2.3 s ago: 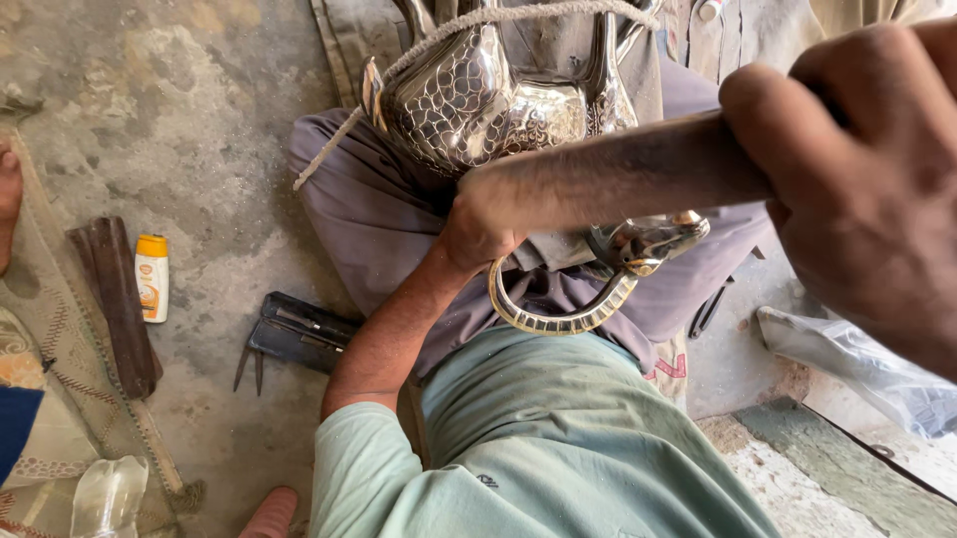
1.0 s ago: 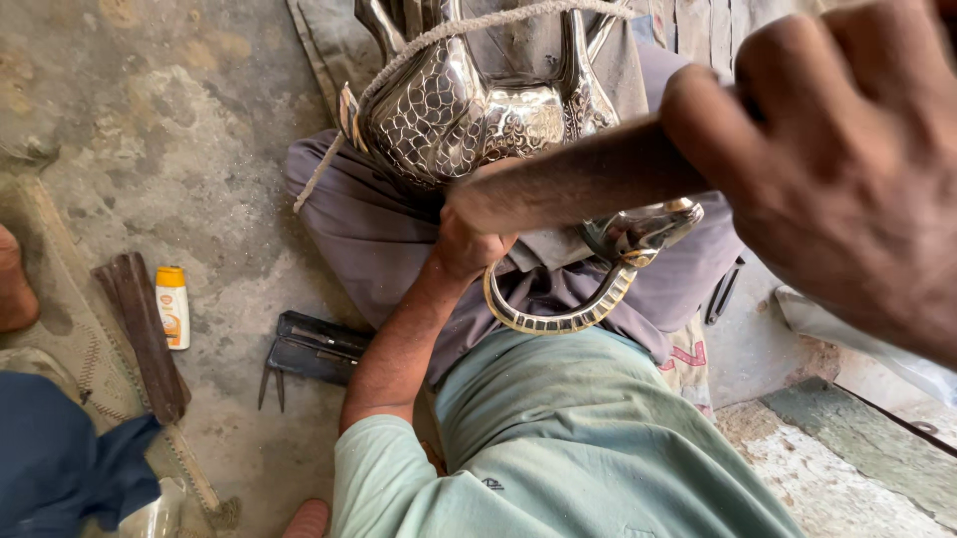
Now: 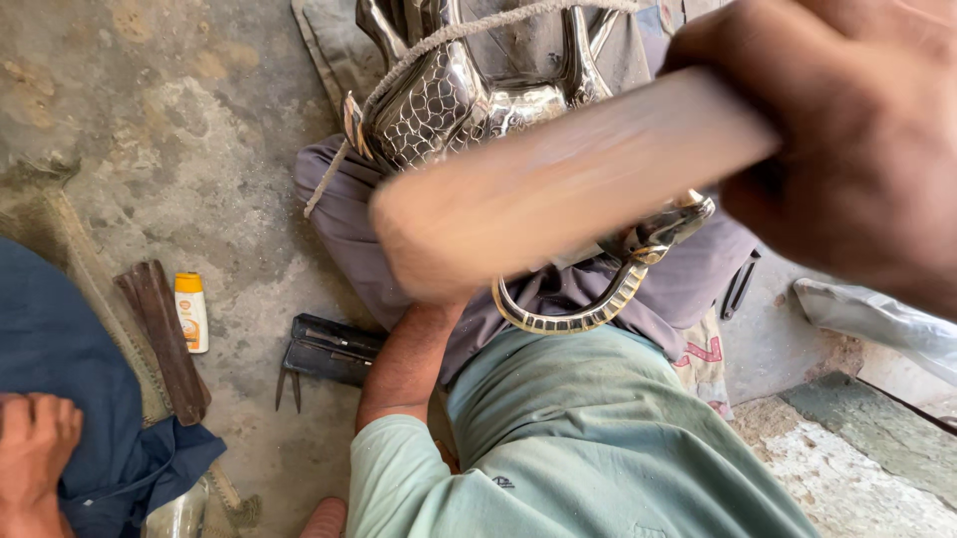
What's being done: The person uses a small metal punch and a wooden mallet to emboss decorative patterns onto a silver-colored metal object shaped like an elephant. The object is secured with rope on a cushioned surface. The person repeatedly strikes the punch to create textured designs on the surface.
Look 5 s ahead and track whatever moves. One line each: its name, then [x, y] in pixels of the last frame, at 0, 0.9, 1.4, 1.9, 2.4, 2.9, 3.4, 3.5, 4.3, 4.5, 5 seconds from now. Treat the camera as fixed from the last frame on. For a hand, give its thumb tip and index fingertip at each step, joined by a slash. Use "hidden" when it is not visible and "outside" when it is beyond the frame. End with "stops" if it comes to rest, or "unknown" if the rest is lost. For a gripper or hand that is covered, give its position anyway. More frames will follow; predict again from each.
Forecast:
flat wooden mallet stick: [613, 172] [648, 212] [676, 228] [798, 158] [777, 157] [842, 185] [806, 239] [725, 225] [699, 230] [706, 228] [744, 230]
small metal punch: hidden hidden [515, 214] [466, 273] [455, 194] [638, 153] [640, 170] stops
left hand: [535, 207]/[523, 189] [537, 205]/[528, 190] [546, 208]/[531, 192] [497, 241]/[469, 247] [491, 202]/[459, 173] [608, 163]/[657, 131] [598, 163]/[646, 149] [602, 167]/[647, 151] [593, 165]/[655, 150] [593, 162]/[658, 147] [598, 173]/[643, 147]
right hand: [686, 146]/[687, 76] [699, 150]/[718, 99] [709, 156]/[746, 96] [752, 204]/[783, 191] [730, 194]/[749, 189] [735, 256]/[790, 213] [698, 280]/[785, 236] [690, 283]/[765, 238] [691, 286]/[767, 238] [694, 286]/[775, 242] [692, 292]/[766, 233]

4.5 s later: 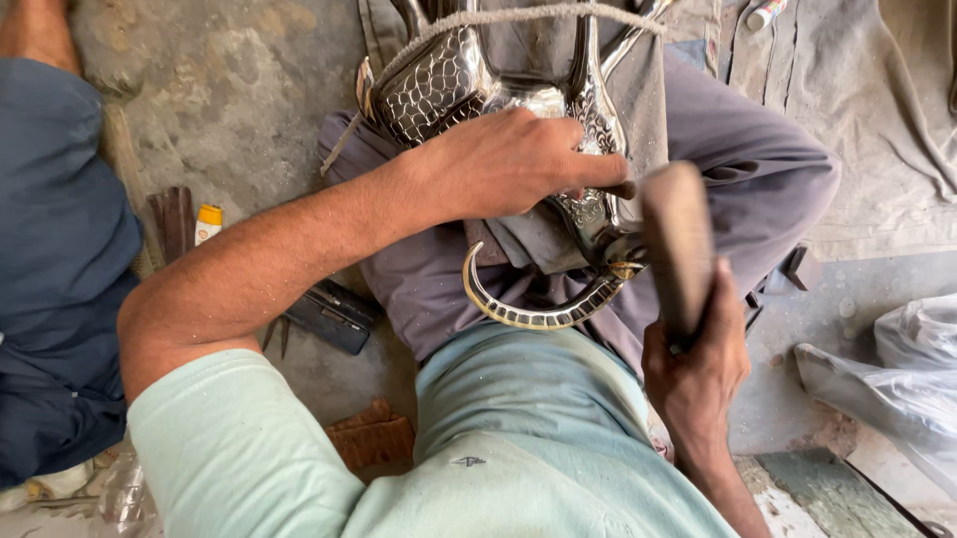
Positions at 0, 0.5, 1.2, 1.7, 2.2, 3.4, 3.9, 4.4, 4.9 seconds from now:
flat wooden mallet stick: [680, 262] [716, 268] [748, 283] [836, 254] [770, 250] [761, 102] [697, 138] [662, 117] [656, 126]
small metal punch: [610, 187] [609, 186] [611, 183] [601, 163] [516, 132] [468, 134] [509, 166] hidden hidden
left hand: [569, 170]/[628, 163] [573, 181]/[615, 161] [577, 175]/[626, 161] [564, 157]/[618, 143] [539, 153]/[528, 121] [494, 153]/[466, 118] [527, 171]/[513, 137] stops
right hand: [662, 319]/[743, 284] [660, 324]/[732, 271] [659, 329]/[748, 281] [696, 307]/[808, 259] [713, 315]/[766, 274] [805, 160]/[811, 82] [782, 130]/[789, 90] [746, 118]/[736, 68] [755, 127]/[748, 78]

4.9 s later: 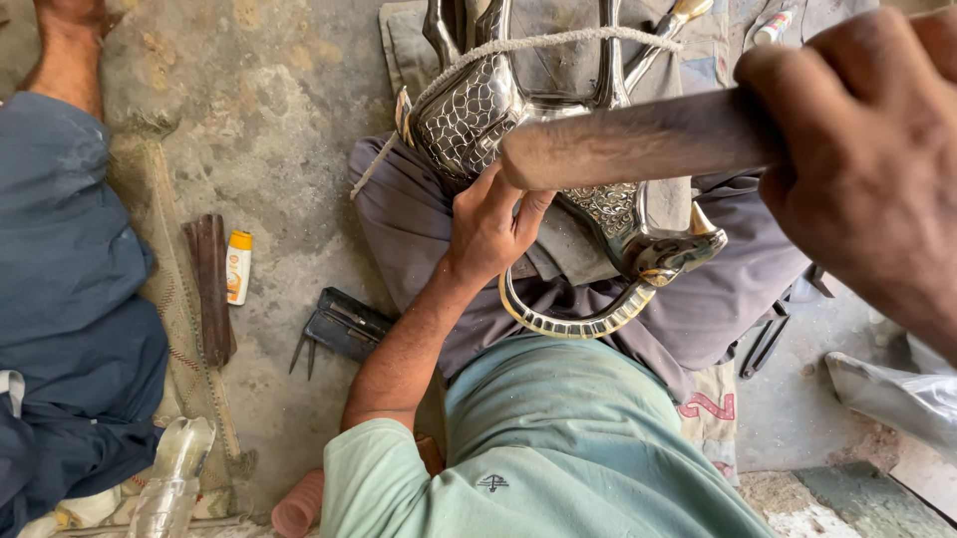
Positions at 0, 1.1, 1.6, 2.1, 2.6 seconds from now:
flat wooden mallet stick: [680, 138] [695, 155] [698, 165] [816, 93] [710, 152]
left hand: [554, 187]/[540, 154] [555, 186]/[545, 155] [546, 190]/[543, 165] [558, 168]/[543, 146] [562, 193]/[553, 168]
right hand: [782, 134]/[773, 88] [797, 169]/[775, 106] [806, 165]/[803, 117] [793, 144]/[788, 97] [817, 159]/[821, 110]

